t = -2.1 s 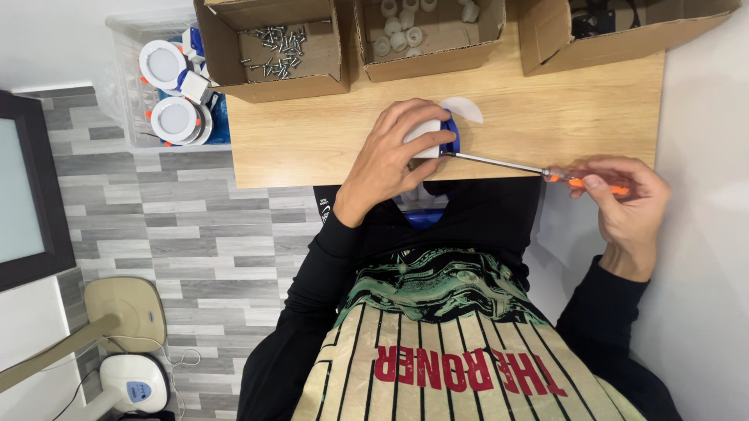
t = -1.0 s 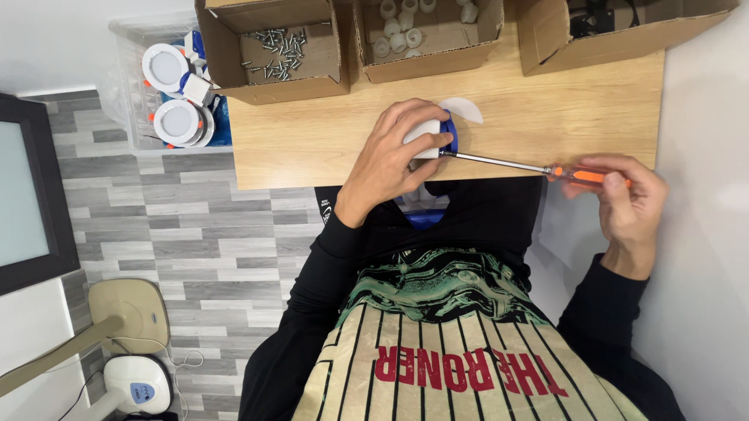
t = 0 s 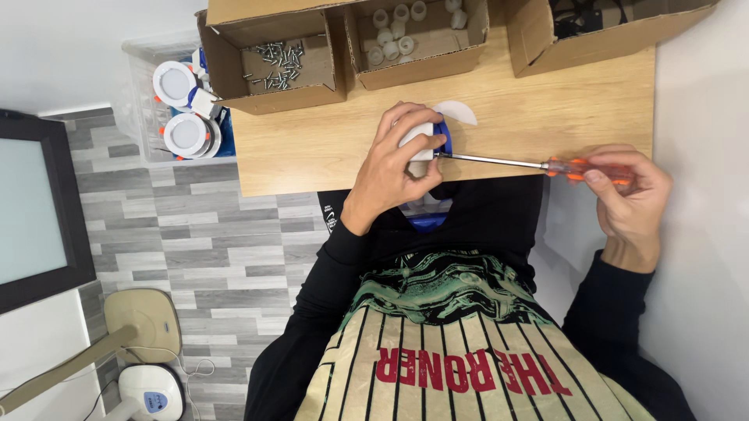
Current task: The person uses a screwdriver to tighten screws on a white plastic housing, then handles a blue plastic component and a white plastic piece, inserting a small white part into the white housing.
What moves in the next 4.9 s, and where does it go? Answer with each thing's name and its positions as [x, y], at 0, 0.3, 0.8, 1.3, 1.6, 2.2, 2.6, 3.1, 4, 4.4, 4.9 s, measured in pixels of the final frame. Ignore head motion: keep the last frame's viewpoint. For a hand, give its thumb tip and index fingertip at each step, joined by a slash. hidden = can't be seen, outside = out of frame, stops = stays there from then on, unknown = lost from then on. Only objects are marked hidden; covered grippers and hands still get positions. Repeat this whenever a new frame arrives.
orange-handled screwdriver: [544, 166] [542, 165] [547, 169] [572, 148] [583, 133] [555, 107] [546, 96] [521, 81] [520, 79] [520, 79] [510, 68]
white plastic housing: [417, 141] [417, 142] [418, 141] [414, 136] [414, 136] [421, 125] [420, 121] [420, 131] [432, 157] [437, 153] [437, 153]
blue socket with flip lid: [442, 137] [443, 138] [441, 137] [440, 135] [440, 135] [440, 129] [442, 129] [440, 141] [479, 145] [495, 115] outside
small metal screw: [438, 154] [436, 155] [438, 151] [378, 93] [274, 43] hidden hidden hidden hidden hidden hidden
left hand: [433, 157]/[441, 143] [431, 155]/[439, 147] [444, 152]/[440, 143] [370, 99]/[366, 100] [281, 42]/[274, 58] [445, 161]/[447, 101] [449, 162]/[459, 102] [459, 163]/[459, 121] [497, 180]/[473, 159] [498, 151]/[484, 110] outside
right hand: [586, 170]/[595, 162] [593, 173]/[586, 153] [597, 177]/[595, 171] [632, 165]/[620, 155] [636, 154]/[630, 145] [590, 119]/[596, 109] [554, 122]/[565, 108] [521, 117]/[536, 100] [492, 124]/[488, 105] [515, 120]/[513, 98] [502, 92]/[505, 84]

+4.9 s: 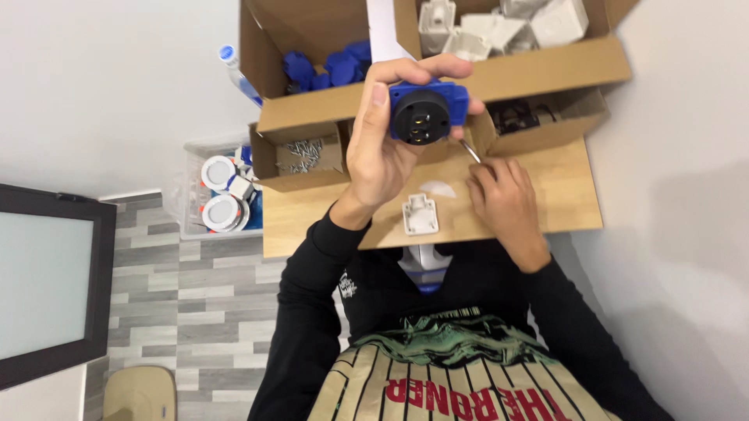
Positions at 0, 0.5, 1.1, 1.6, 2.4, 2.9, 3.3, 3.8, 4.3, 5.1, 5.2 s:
orange-handled screwdriver: [477, 160] [524, 202] [483, 88] [466, 85] [445, 89] [455, 87] [461, 80] [445, 93] [415, 124] [443, 90] [453, 86]
blue socket with flip lid: [426, 112] [357, 50] [293, 58] [307, 52] [315, 62] [306, 57] [326, 55] [315, 48] [308, 63] [316, 49] [318, 47]
left hand: [384, 92]/[425, 85] [307, 20]/[361, 18] [244, 29]/[298, 28] [274, 31]/[320, 21] [277, 39]/[326, 39] [265, 39]/[306, 29] [288, 23]/[333, 30] [278, 28]/[322, 26] [269, 49]/[317, 41] [269, 22]/[319, 22] [270, 13]/[323, 22]
right hand: [472, 177]/[473, 171] [528, 213]/[518, 193] [482, 81]/[466, 68] [460, 69]/[442, 74] [461, 58]/[418, 76] [454, 63]/[428, 66] [449, 48]/[421, 60] [433, 80]/[411, 75] [421, 125]/[383, 110] [439, 60]/[404, 71] [449, 56]/[404, 70]

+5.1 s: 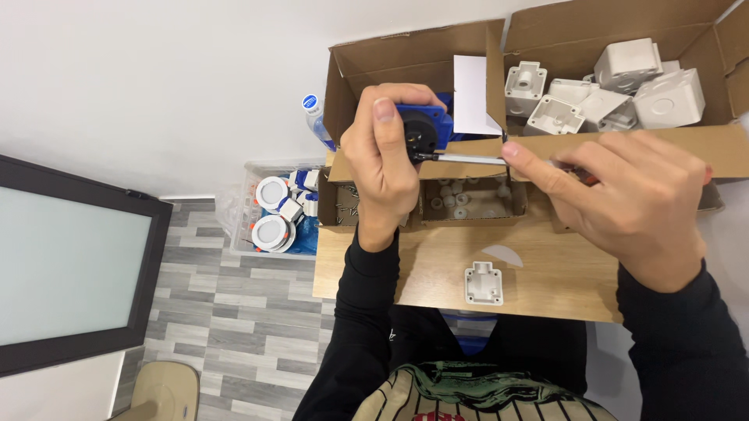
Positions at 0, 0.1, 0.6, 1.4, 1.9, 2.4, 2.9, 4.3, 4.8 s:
orange-handled screwdriver: [538, 165] [551, 164] [535, 158] [640, 108] [542, 152] [553, 146] [597, 88] [558, 161] [554, 165]
blue socket with flip lid: [421, 130] [423, 127] [420, 121] [468, 83] [487, 97] [486, 115] [502, 116] [491, 118] [492, 124]
left hand: [382, 105]/[426, 101] [384, 97]/[428, 100] [391, 115]/[419, 94] [454, 83]/[449, 44] [456, 75]/[510, 53] [446, 88]/[499, 70] [453, 92]/[518, 87] [464, 110]/[517, 53] [464, 114]/[519, 62]
right hand: [541, 137]/[502, 148] [555, 136]/[502, 147] [525, 172]/[507, 144] [593, 76]/[603, 55] [471, 134]/[516, 75] [472, 150]/[506, 87] [585, 62]/[560, 106] [481, 145]/[526, 79] [487, 136]/[525, 90]

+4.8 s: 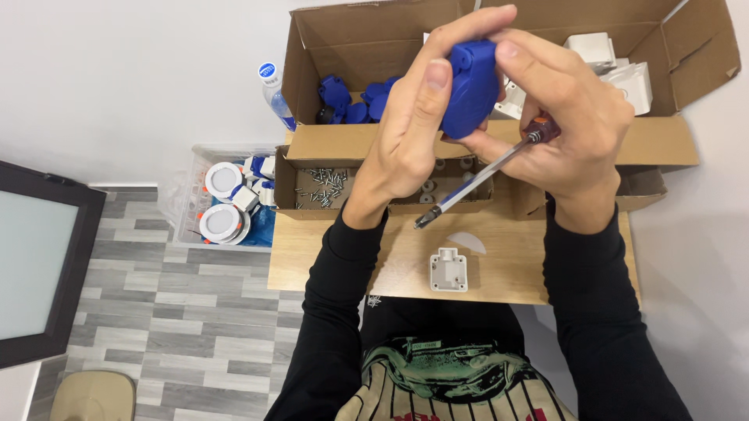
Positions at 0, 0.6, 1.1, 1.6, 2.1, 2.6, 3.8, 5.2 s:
orange-handled screwdriver: [530, 138] [535, 139] [534, 139] [535, 138] [545, 144] [547, 146] [551, 145] [566, 119]
blue socket with flip lid: [470, 89] [474, 95] [475, 95] [477, 94] [475, 111] [474, 118] [479, 117] [432, 69]
left hand: [445, 66]/[502, 18] [453, 76]/[503, 24] [455, 77]/[501, 25] [460, 83]/[503, 23] [434, 73]/[502, 44] [436, 69]/[513, 47] [438, 74]/[517, 45] [455, 98]/[429, 10]
right hand: [462, 108]/[505, 54] [457, 112]/[505, 63] [458, 114]/[504, 63] [460, 116]/[504, 63] [471, 169]/[497, 79] [469, 179]/[500, 87] [492, 181]/[499, 78] [519, 74]/[517, 30]

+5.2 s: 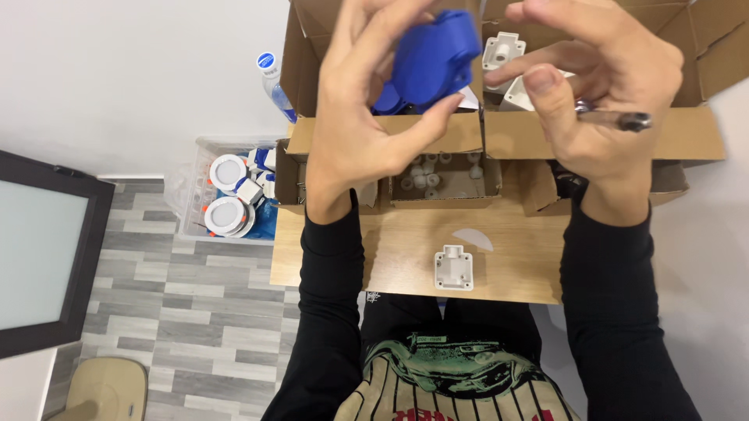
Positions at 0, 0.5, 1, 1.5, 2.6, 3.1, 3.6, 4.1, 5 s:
orange-handled screwdriver: [582, 112] [537, 126] [466, 268] [461, 265] [585, 199] [586, 206] [652, 228] [571, 270] [588, 250]
white plastic housing: [453, 268] [453, 268] [441, 277] [443, 276] [550, 150] [550, 155] [521, 178] [479, 278] [501, 284]
blue socket with flip lid: [435, 57] [353, 57] [337, 46] hidden [366, 75] [366, 75] [366, 75] hidden hidden
left hand: [461, 89]/outside [325, 15]/[345, 8] [362, 76]/[342, 22] [366, 37]/[333, 14] [522, 176]/[551, 72] [508, 172]/[550, 84] [501, 230]/[529, 109] [478, 308]/[503, 247] [509, 310]/[513, 253]
right hand: [531, 63]/[530, 13] [461, 103]/[477, 64] [439, 303]/[435, 269] [462, 274]/[447, 260] [510, 179]/[576, 100] [502, 179]/[570, 103] [581, 233]/[613, 167] [566, 264]/[565, 266] [510, 259]/[514, 247]

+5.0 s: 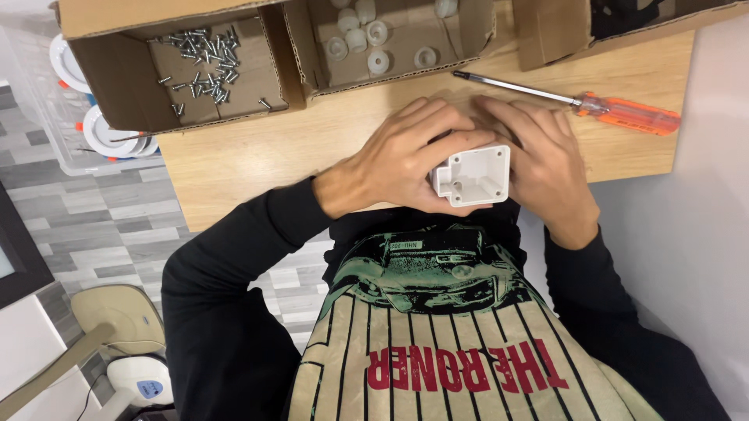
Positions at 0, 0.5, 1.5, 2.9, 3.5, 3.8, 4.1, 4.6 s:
white plastic housing: [473, 177] [475, 155] [475, 144] stops
thin white half-moon piece: hidden [504, 186] [472, 153] [489, 147] [486, 149] [488, 146] [489, 150] [489, 153]
left hand: [483, 201]/[487, 134] [492, 183]/[485, 113] [485, 163]/[487, 106] [484, 154]/[479, 109] [481, 154]/[479, 110] [479, 161]/[479, 111] stops
right hand: [482, 138]/[486, 120] [493, 189]/[510, 188] [494, 150]/[476, 150] [464, 154]/[467, 152] [463, 155]/[462, 156] [464, 148]/[465, 150] [466, 151]/[466, 152] [466, 154]/[465, 156]

